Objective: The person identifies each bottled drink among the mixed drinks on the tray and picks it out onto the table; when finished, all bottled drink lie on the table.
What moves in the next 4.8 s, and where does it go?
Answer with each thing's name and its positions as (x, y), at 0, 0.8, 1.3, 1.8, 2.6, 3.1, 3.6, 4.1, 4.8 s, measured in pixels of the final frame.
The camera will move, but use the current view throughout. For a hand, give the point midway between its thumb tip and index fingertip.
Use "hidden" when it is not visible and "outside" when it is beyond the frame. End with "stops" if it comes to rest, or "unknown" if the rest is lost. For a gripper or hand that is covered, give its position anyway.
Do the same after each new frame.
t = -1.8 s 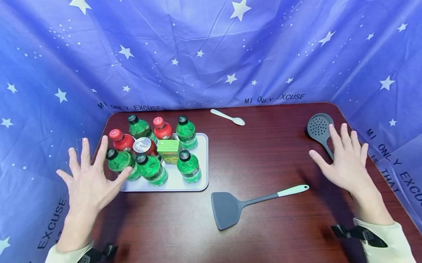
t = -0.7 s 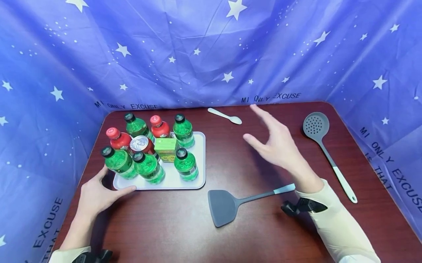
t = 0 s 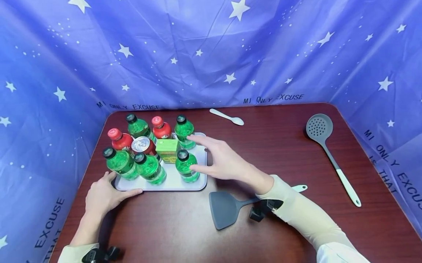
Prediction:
green soda bottle with black cap: (187, 166) (188, 164) (212, 137) (224, 122) stops
right hand: (192, 153) (187, 163) (212, 136) (226, 121) (227, 115) (230, 114) (223, 96) (193, 109) (185, 127)

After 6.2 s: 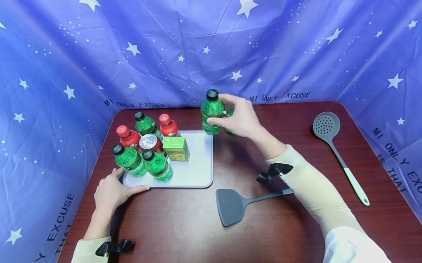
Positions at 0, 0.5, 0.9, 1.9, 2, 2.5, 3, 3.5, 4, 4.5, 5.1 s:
green soda bottle with black cap: (212, 112) (247, 100) (265, 103) (260, 114) stops
right hand: (212, 109) (249, 98) (268, 100) (265, 112) (265, 111) (265, 108) (263, 77) (215, 72) (183, 86) (175, 103) (169, 121)

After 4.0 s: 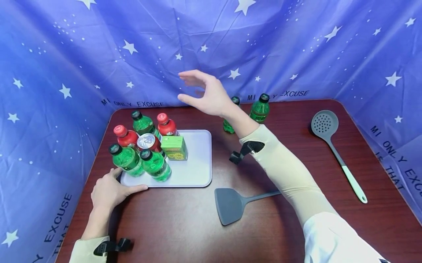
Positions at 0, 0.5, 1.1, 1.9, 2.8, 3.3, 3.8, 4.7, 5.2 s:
red bottle with red cap: (167, 126) (167, 126) (166, 126) (167, 124) (202, 96) (246, 81) (284, 84) (295, 102) (288, 110)
right hand: (181, 85) (172, 102) (166, 120) (166, 124) (200, 90) (248, 74) (288, 76) (301, 95) (295, 104)

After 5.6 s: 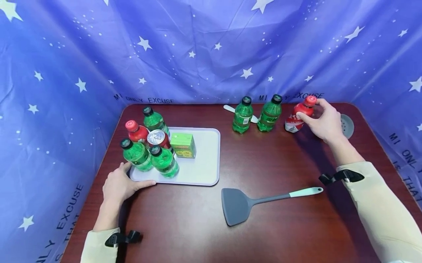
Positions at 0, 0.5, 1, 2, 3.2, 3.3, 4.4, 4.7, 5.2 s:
red bottle with red cap: (301, 114) (302, 118) (303, 119) (309, 117) stops
right hand: (308, 108) (308, 114) (307, 113) (312, 99) (219, 84) (206, 90) (157, 157) (156, 160) (159, 164)

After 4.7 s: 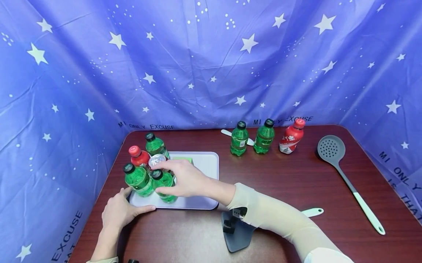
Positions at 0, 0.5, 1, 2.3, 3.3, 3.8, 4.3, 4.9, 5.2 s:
green soda bottle with black cap: (164, 186) (164, 186) (165, 188) (238, 139) (303, 141) (319, 138) (316, 134) stops
right hand: (156, 180) (159, 184) (160, 187) (238, 137) (311, 137) (327, 132) (326, 128) (323, 129) (323, 128)

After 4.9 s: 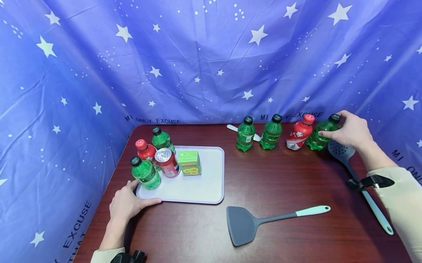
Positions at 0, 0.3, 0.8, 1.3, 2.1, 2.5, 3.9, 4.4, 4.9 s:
green soda bottle with black cap: (162, 141) (162, 141) (162, 141) (162, 141) (162, 141) (162, 141) (162, 139) (167, 135) (202, 122)
right hand: (334, 126) (333, 124) (323, 91) (260, 72) (170, 98) (156, 115) (161, 137) (165, 129) (201, 118)

